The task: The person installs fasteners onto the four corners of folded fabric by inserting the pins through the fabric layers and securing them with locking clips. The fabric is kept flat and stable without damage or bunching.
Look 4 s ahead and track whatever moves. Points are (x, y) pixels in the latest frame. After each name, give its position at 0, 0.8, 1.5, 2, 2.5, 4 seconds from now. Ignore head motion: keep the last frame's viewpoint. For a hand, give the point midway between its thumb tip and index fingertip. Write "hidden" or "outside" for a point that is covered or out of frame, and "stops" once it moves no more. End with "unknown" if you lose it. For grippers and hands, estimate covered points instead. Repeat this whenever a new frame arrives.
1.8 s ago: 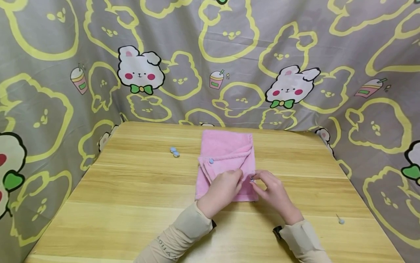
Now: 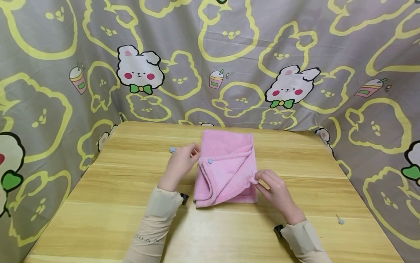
blue locking clip: (176, 154) (177, 155) (183, 162) (187, 155) (210, 153) (242, 175)
left hand: (199, 154) (177, 155) (183, 162) (188, 154) (211, 153) (243, 176)

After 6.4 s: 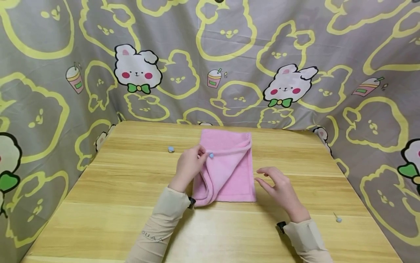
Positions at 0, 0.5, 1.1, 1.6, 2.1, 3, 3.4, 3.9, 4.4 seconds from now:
pink folded towel: (226, 167) (225, 166) (226, 166) (226, 166) (225, 166) (225, 165) (224, 160) stops
blue-headed fastener pin: (339, 219) (339, 219) (339, 219) (339, 219) (339, 219) (332, 212) (298, 189) (255, 186) (249, 185)
left hand: (208, 155) (203, 159) (208, 149) (239, 169) (255, 199) (246, 192) (244, 179) (238, 173) (241, 177)
right hand: (258, 177) (287, 175) (344, 186) (351, 216) (343, 223) (331, 212) (298, 191) (257, 188) (249, 186)

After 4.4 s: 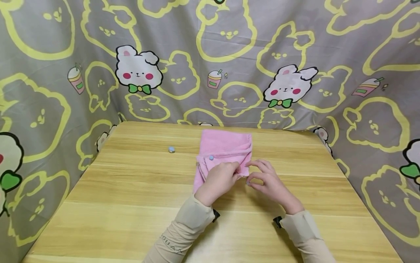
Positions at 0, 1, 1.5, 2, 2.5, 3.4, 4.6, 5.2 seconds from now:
left hand: (241, 176) (242, 176) (244, 177) (241, 181) (243, 180) (202, 152) (172, 150) (185, 149)
right hand: (249, 186) (247, 180) stops

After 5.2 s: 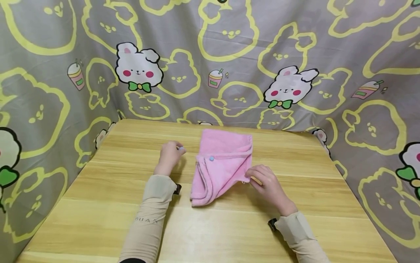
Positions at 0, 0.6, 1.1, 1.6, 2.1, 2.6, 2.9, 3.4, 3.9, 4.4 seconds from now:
blue locking clip: (179, 148) (234, 155) (243, 165) (242, 165) (244, 167) (245, 170) stops
left hand: (185, 148) (233, 153) (244, 164) (244, 164) (245, 166) (247, 168) (246, 170) (245, 171) stops

